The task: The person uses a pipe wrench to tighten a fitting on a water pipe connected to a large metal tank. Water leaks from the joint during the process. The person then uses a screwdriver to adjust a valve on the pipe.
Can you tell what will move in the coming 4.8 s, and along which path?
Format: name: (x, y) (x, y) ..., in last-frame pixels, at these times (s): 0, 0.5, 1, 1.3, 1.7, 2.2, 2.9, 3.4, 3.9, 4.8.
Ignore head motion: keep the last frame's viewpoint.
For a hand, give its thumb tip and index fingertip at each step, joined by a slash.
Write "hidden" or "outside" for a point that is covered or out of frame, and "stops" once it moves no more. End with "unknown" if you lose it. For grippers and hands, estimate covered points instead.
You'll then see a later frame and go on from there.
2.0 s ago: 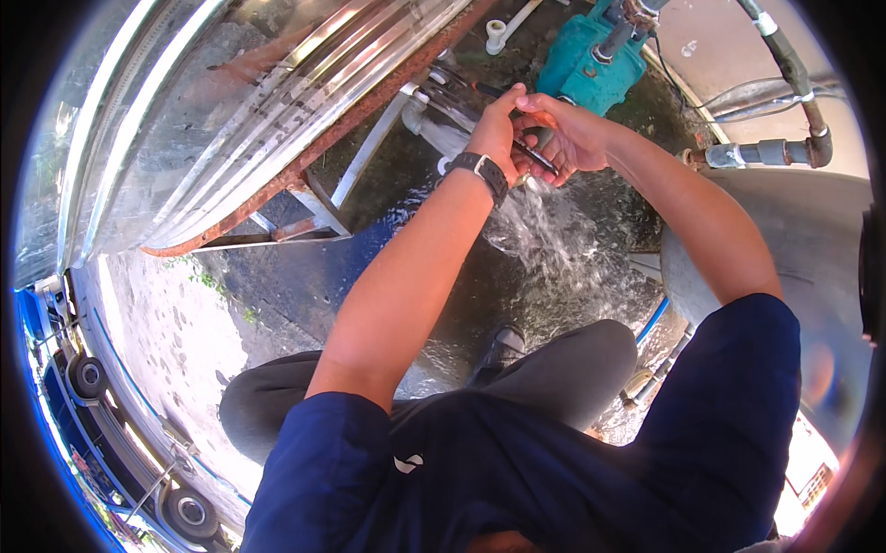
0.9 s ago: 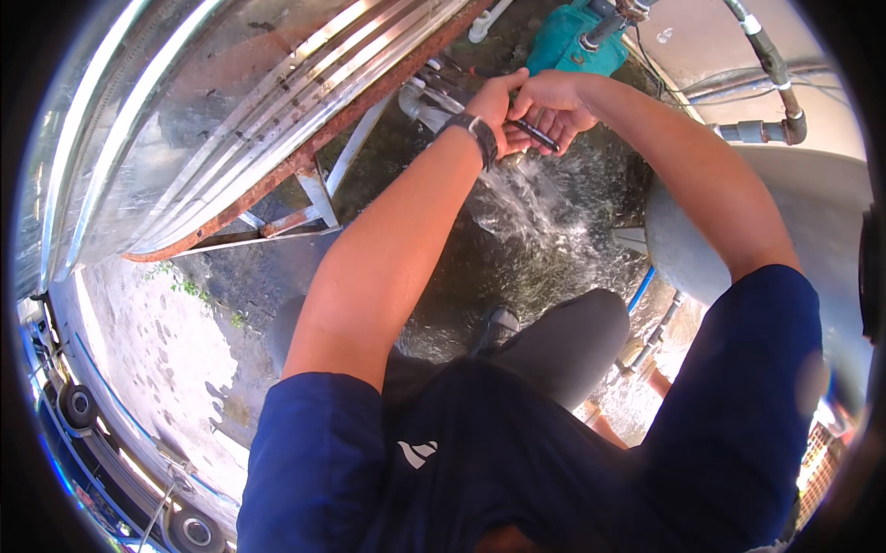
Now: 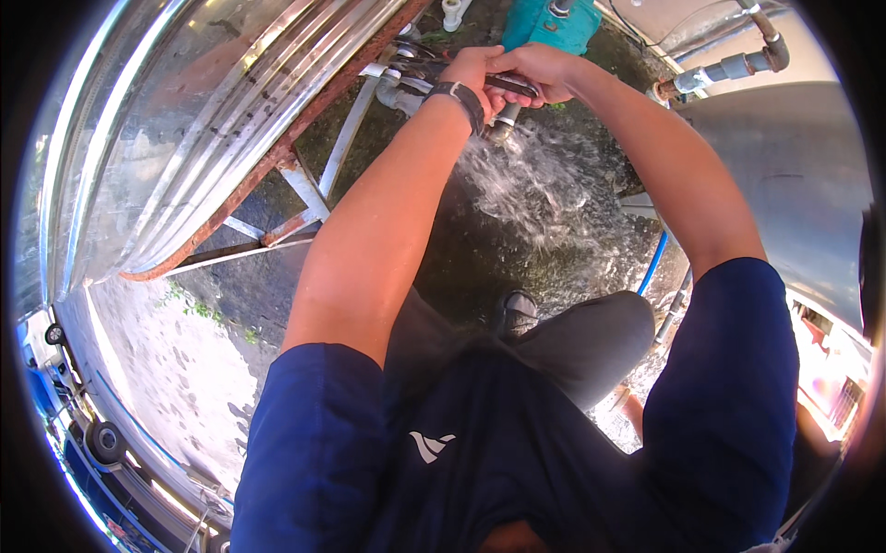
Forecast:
dark steel adjustable wrench: (491, 80) (492, 83) (482, 83) (480, 74) (476, 69) (498, 59) hidden hidden (486, 56) (461, 77)
left hand: (499, 44)/(508, 62) (501, 40)/(490, 67) (484, 48)/(493, 61) (484, 48)/(493, 55) (474, 48)/(482, 57) (500, 80)/(488, 44) (484, 52)/(483, 43) (478, 41)/(472, 36) (489, 54)/(497, 41) (436, 57)/(483, 62)
right hand: (480, 66)/(495, 88) (531, 116)/(513, 59) (525, 111)/(508, 62) (514, 107)/(514, 65) (500, 91)/(514, 68) (495, 75)/(520, 64) (493, 40)/(525, 54) (485, 42)/(517, 50) (501, 53)/(522, 65) (467, 75)/(473, 86)

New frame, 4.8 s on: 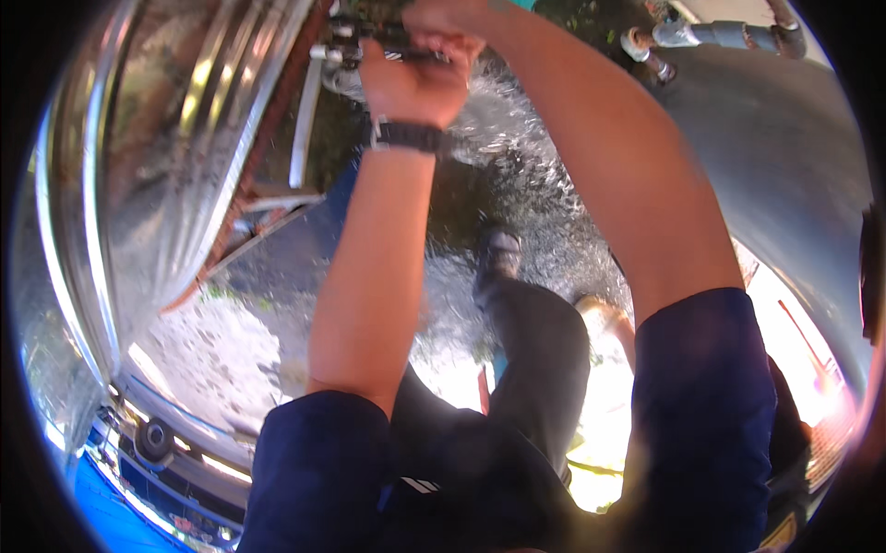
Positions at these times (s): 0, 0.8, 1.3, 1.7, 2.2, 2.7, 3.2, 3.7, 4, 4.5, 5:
dark steel adjustable wrench: (399, 54) (365, 51) (368, 50) (371, 65) (394, 69) (410, 71) (396, 70) (421, 105) (429, 92) (402, 106) (418, 84)
wrench with black and orange handle: (388, 30) (382, 35) (387, 32) (382, 39) (387, 32) (392, 28) (420, 14) stops
left hand: (370, 35)/(419, 35) (393, 56)/(398, 56) (367, 52)/(361, 60) (353, 51)/(379, 55) (340, 52)/(361, 51) (360, 56)/(392, 48) (397, 85)/(429, 87) (413, 120)/(450, 127) (405, 128)/(441, 129) (393, 127)/(429, 116) (388, 71)/(408, 67)
right hand: (411, 39)/(420, 49) (404, 44)/(419, 53) (391, 43)/(420, 60) (387, 46)/(416, 55) (399, 43)/(429, 53) (401, 33)/(430, 54) (394, 66)/(404, 45) (420, 123)/(440, 110) (421, 118)/(432, 108) (394, 135)/(408, 123) (445, 103)/(468, 114)

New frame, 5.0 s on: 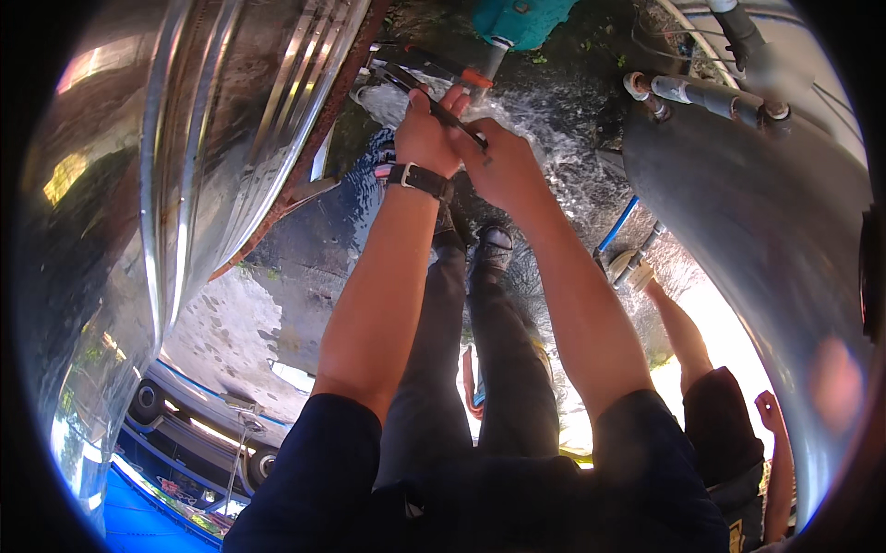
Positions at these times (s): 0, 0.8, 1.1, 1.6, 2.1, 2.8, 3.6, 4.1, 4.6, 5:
dark steel adjustable wrench: (436, 109) (413, 72) (416, 78) (426, 74) (441, 85) hidden hidden hidden hidden hidden
left hand: (411, 92)/(429, 86) (356, 38)/(381, 26) (355, 42)/(374, 37) (367, 47)/(370, 44) (405, 60)/(428, 66) (470, 90)/(478, 99) (222, 357)/(224, 336) (288, 387)/(286, 355) (445, 350)/(443, 337) (447, 392)/(448, 386)
right hand: (458, 135)/(476, 142) (443, 89)/(456, 89) (444, 96)/(451, 89) (452, 98)/(465, 100) (476, 92)/(482, 112) (565, 94)/(550, 96) (636, 265)/(635, 226) (626, 369)/(625, 340) (530, 353)/(526, 348) (518, 385)/(514, 379)

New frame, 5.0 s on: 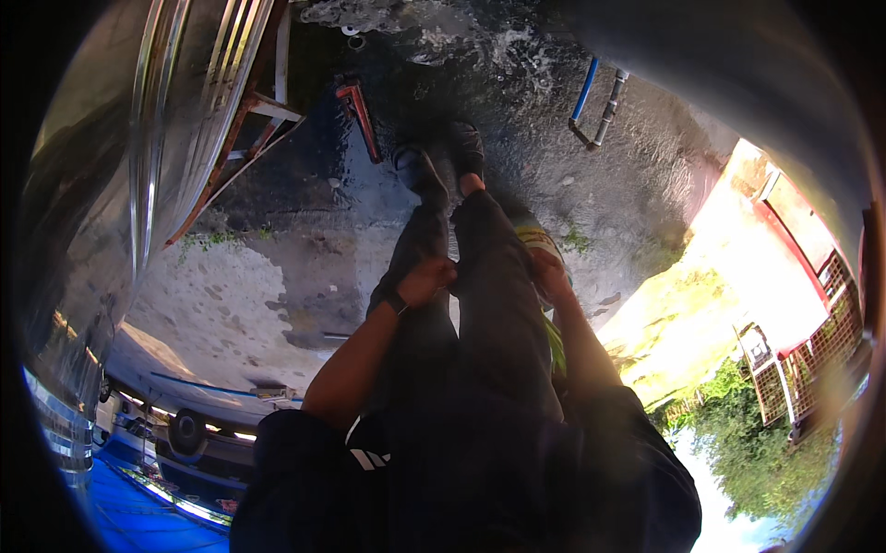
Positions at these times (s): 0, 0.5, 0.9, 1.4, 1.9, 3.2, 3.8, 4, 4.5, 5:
left hand: (455, 279)/(454, 276) (467, 248)/(467, 241) (482, 276)/(480, 266) (384, 255)/(386, 245) (396, 332)/(416, 319) (364, 300)/(369, 300) (414, 199)/(403, 180) (422, 129)/(428, 126) (409, 32)/(411, 37) outside/(397, 10)
right hand: (527, 262)/(522, 258) (532, 251)/(529, 246) (541, 266)/(538, 266) (459, 215)/(455, 213) (481, 282)/(478, 285) (542, 193)/(548, 182) (560, 145)/(564, 122) (537, 62)/(552, 77) (441, 32)/(439, 36) outside

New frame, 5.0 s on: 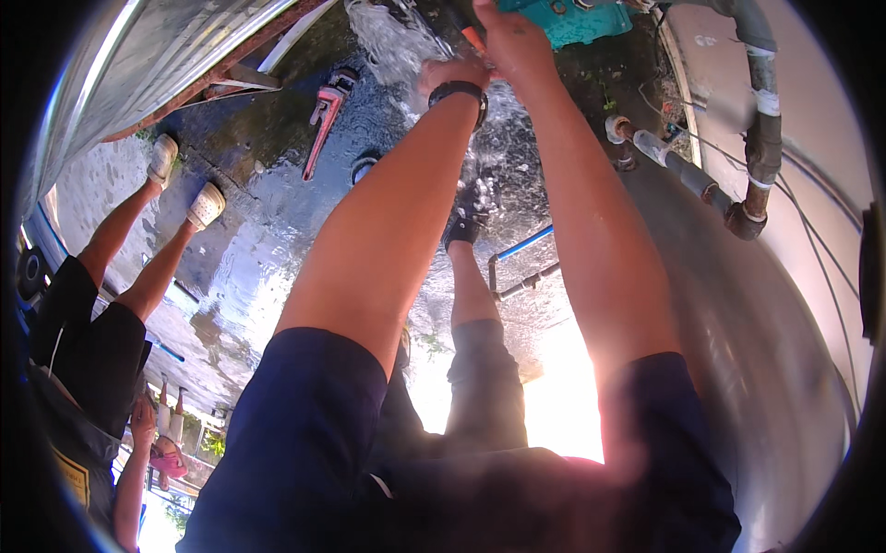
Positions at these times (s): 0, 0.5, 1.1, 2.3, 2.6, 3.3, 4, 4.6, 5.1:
dark steel adjustable wrench: (440, 44) (429, 21) (428, 14) (439, 31) (435, 37) (444, 31) (439, 32) (424, 22) (430, 22)
wrench with black and orange handle: (458, 21) (433, 3) outside (436, 6) (445, 7) (436, 0) stops
left hand: (467, 51)/(439, 61) (455, 30)/(472, 45) (414, 31)/(443, 33) outside outside outside outside outside outside
right hand: (486, 14)/(486, 28) (439, 14)/(452, 25) (434, 8)/(444, 22) (451, 4)/(456, 23) (440, 16)/(455, 23) (444, 8)/(452, 21) (441, 10)/(447, 27) (439, 7)/(449, 24) (437, 23)/(449, 23)

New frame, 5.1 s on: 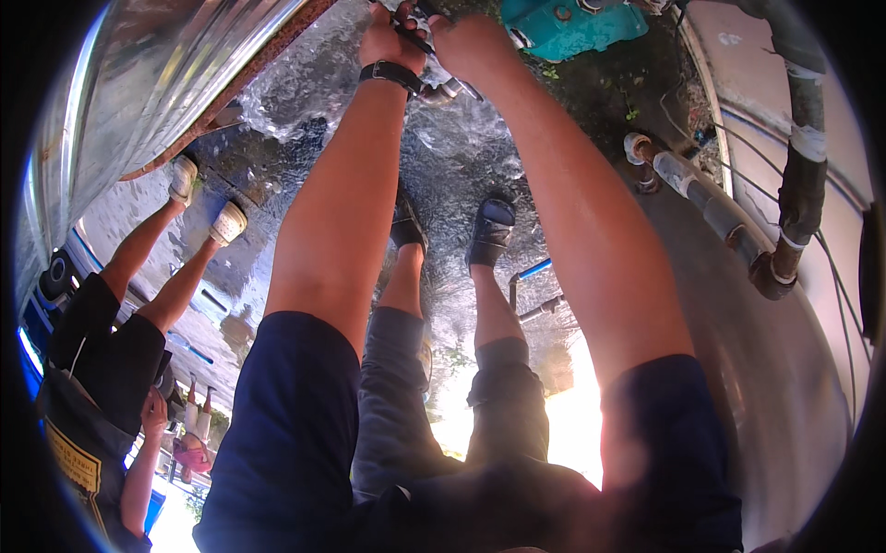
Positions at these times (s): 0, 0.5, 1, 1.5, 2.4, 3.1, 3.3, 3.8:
dark steel adjustable wrench: (419, 43) (416, 54) (407, 44) (420, 51) (434, 73) (430, 57) (422, 49) (412, 45)
left hand: (375, 2)/(393, 10) (375, 7)/(390, 18) (371, 6)/(402, 16) outside (422, 44)/(446, 35) (415, 49)/(453, 57) (413, 50)/(453, 54) (410, 52)/(461, 51)
right hand: (434, 40)/(449, 38) (431, 37)/(447, 35) (440, 36)/(452, 44) outside/(390, 12) (373, 18)/(381, 21) (439, 46)/(449, 65) (418, 26)/(452, 56) (454, 21)/(476, 54)

